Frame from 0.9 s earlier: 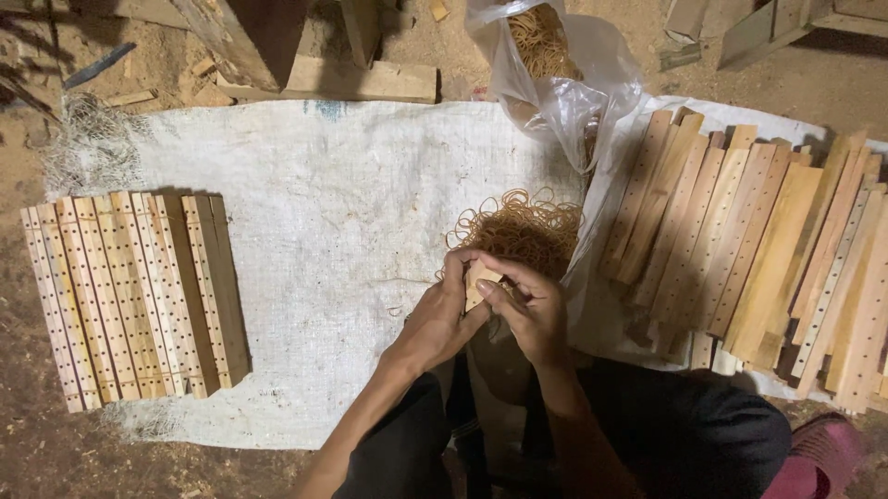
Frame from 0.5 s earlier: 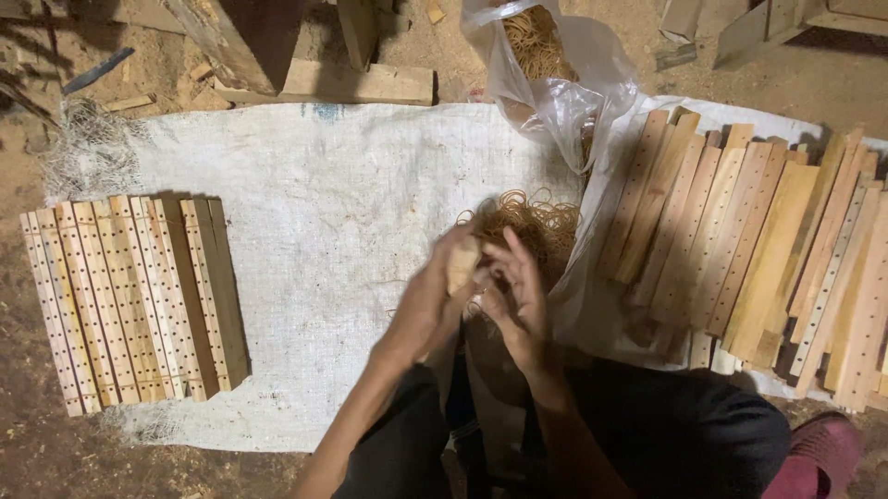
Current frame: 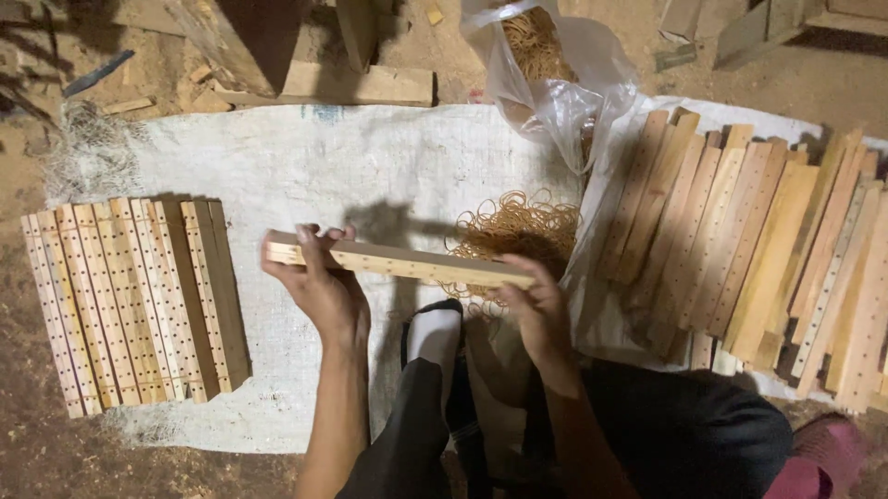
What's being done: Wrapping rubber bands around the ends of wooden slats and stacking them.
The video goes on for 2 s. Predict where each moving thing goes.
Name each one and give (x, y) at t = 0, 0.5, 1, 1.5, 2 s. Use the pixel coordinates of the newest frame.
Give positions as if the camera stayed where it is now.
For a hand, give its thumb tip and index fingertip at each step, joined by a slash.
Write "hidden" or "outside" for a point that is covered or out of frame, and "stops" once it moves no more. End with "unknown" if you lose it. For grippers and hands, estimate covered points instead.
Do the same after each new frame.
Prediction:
bundle of drilled wooden slats: (400, 263) (451, 279) (418, 323) stops
left hand: (305, 229)/(267, 232) (396, 276)/(365, 248) (475, 306)/(468, 288) (469, 277)/(458, 268) (471, 296)/(464, 284)
right hand: (498, 290)/(505, 258) (507, 275)/(521, 237) (486, 279)/(490, 253) (486, 275)/(492, 266) (496, 261)/(494, 258)

